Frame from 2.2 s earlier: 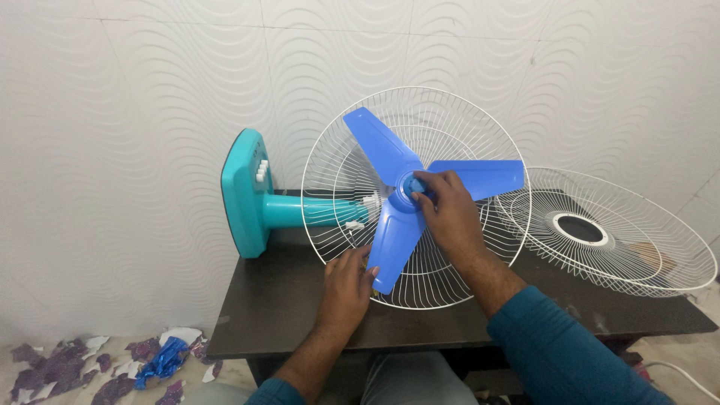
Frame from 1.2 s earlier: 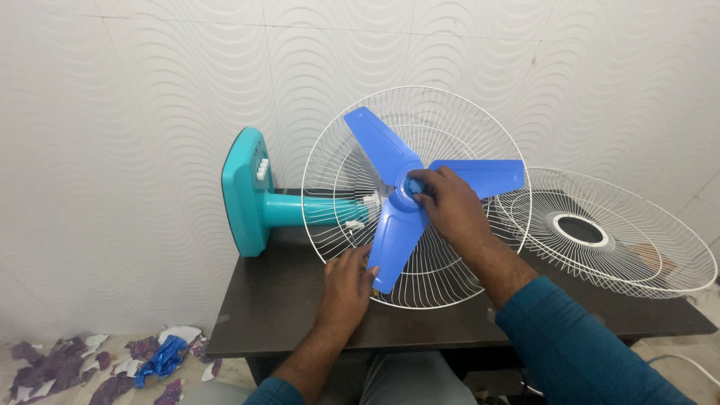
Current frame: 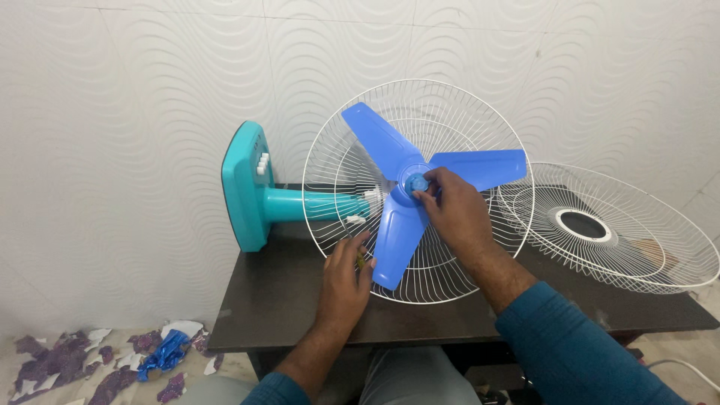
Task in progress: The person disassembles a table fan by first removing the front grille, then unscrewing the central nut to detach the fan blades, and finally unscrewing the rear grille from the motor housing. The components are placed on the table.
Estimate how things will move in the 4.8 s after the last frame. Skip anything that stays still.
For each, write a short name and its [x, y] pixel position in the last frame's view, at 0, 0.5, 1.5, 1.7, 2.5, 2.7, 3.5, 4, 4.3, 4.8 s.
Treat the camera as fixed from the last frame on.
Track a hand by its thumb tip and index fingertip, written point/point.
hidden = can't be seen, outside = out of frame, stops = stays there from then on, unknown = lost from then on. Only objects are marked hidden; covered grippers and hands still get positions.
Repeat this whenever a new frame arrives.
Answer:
small blue blade cap nut: [417, 183] [431, 179] [589, 232] [584, 245] [579, 285] [588, 284] stops
left hand: [373, 262]/[367, 233] [373, 263]/[368, 234] [375, 262]/[370, 235] [373, 264]/[368, 236] [375, 263]/[369, 236] [375, 262]/[369, 235] [377, 263]/[371, 237] [366, 264]/[370, 238] [358, 257]/[360, 228] [351, 259]/[351, 228]
right hand: [415, 193]/[426, 180] [440, 184]/[440, 179] [590, 236]/[607, 240] [582, 247]/[600, 251] [578, 287]/[597, 288] [590, 290]/[606, 289] [571, 279]/[597, 280] [420, 256]/[424, 243] [400, 248]/[402, 235] [395, 242]/[395, 234]

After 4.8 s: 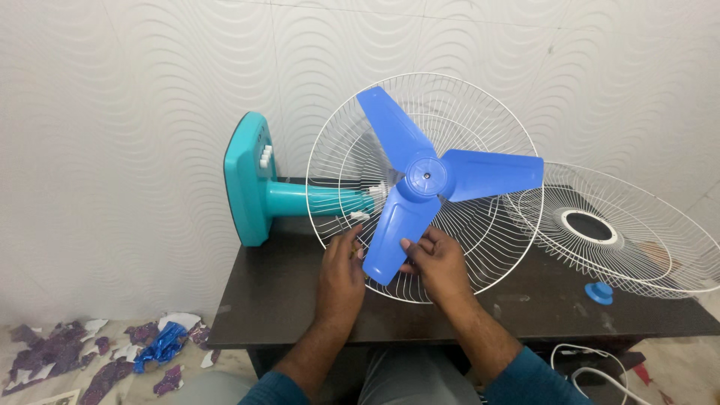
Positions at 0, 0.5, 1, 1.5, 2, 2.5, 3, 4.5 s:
blue three-blade fan propeller: [426, 177] [448, 166] [434, 177] [435, 177] [447, 187] [472, 183] [443, 171] [641, 199]
yellow-handled screwdriver: hidden [365, 272] [369, 266] [360, 258] stops
right hand: [404, 241]/[404, 233] [422, 237]/[422, 228] [435, 246]/[430, 236] [474, 232]/[466, 229] [490, 239]/[478, 242] [503, 238]/[495, 248] [483, 225]/[478, 216] [641, 222]/[635, 222]

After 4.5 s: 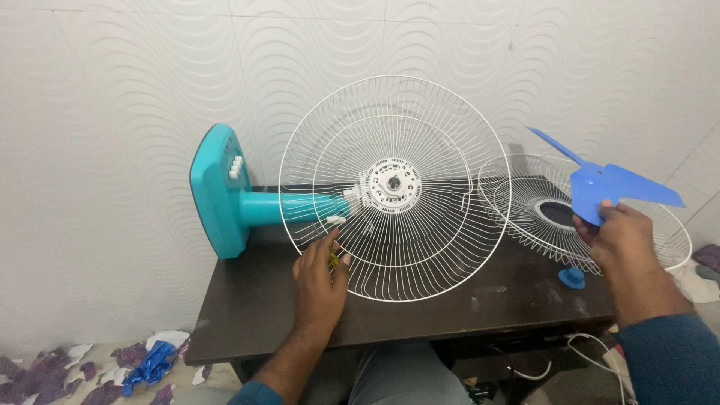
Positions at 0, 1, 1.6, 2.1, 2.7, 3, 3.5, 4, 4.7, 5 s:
blue three-blade fan propeller: [596, 183] [562, 207] [556, 211] stops
yellow-handled screwdriver: [334, 260] [332, 260] [334, 259] [334, 258] [335, 260] [334, 260] [332, 259] [327, 258] [307, 264] [302, 262]
left hand: [347, 258]/[336, 232] [345, 257]/[334, 233] [345, 259]/[335, 231] [347, 265]/[326, 225] [347, 267]/[329, 226] [346, 268]/[329, 227] [343, 266]/[326, 225] [339, 265]/[315, 225] [325, 253]/[294, 225] [321, 257]/[279, 225]
right hand: [606, 204]/[603, 205] [569, 236]/[584, 228] [530, 184]/[534, 172] [392, 196]/[397, 167] [390, 198]/[397, 168] [389, 197]/[403, 167] [386, 196]/[401, 171] [389, 200]/[401, 172] [385, 197]/[400, 167] [392, 186]/[415, 170]

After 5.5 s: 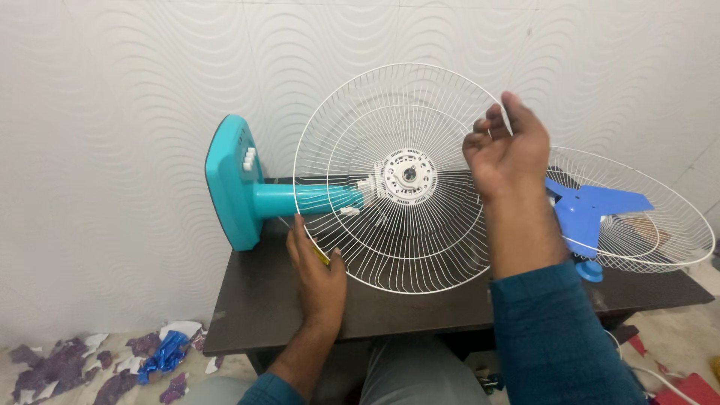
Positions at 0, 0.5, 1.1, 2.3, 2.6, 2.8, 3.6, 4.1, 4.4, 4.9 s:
yellow-handled screwdriver: [322, 256] [321, 255] [322, 259] [315, 250] [316, 251] [315, 250] [316, 253] [316, 253] [317, 253] [305, 247]
left hand: [336, 252]/[295, 216] [337, 252]/[296, 216] [336, 251]/[295, 214] [334, 251]/[304, 222] [333, 251]/[306, 224] [333, 253]/[308, 225] [332, 253]/[305, 224] [329, 254]/[304, 224] [333, 252]/[303, 224] [311, 239]/[298, 201]
right hand: [513, 99]/[502, 95] [533, 89]/[503, 86] [351, 90]/[340, 101] [405, 192]/[417, 159] [404, 194]/[420, 163] [408, 191]/[418, 163] [406, 191]/[407, 166] [415, 186]/[401, 165] [407, 192]/[400, 158] [392, 184]/[412, 167]

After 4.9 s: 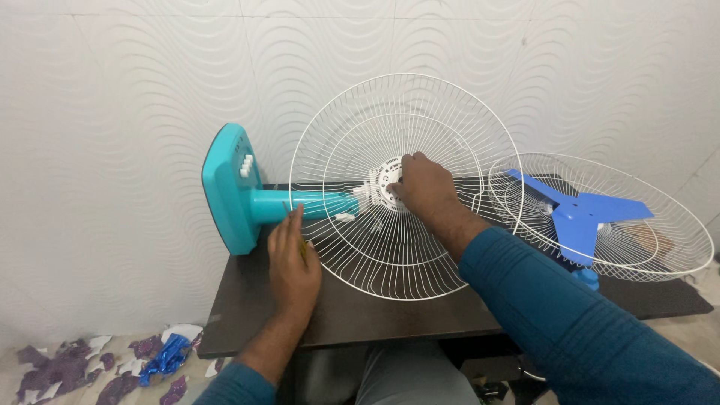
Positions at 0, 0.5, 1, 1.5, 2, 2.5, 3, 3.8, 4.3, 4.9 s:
left hand: [309, 243]/[297, 205] [317, 248]/[307, 216] [318, 248]/[310, 219] [317, 249]/[310, 219] [326, 258]/[331, 227] [343, 262]/[331, 225] [355, 276]/[331, 226] [323, 254]/[329, 225] [313, 246]/[317, 218] [322, 247]/[308, 213]
right hand: [390, 189]/[409, 173] [387, 188]/[409, 167] [388, 190]/[409, 169] [398, 199]/[398, 175] [385, 197]/[398, 176] [396, 192]/[398, 170] [400, 196]/[392, 176] [401, 199]/[404, 172] [399, 197]/[393, 175] [396, 192]/[391, 165]

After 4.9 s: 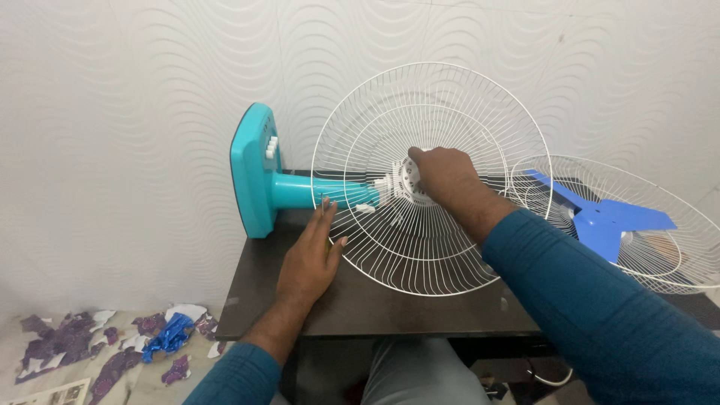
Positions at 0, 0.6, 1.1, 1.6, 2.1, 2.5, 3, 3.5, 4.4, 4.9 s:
left hand: [343, 239]/[331, 203] [344, 239]/[332, 203] [344, 238]/[332, 203] [347, 239]/[335, 203] [344, 241]/[333, 206] [349, 241]/[336, 207] [362, 255]/[349, 215] stops
right hand: [421, 187]/[416, 160] [431, 183]/[405, 162] [406, 184]/[433, 171] [413, 187]/[426, 162] [429, 192]/[414, 167] [407, 179]/[435, 162] [412, 186]/[427, 167] [426, 185]/[417, 167] [406, 186]/[422, 165] [423, 194]/[413, 173]

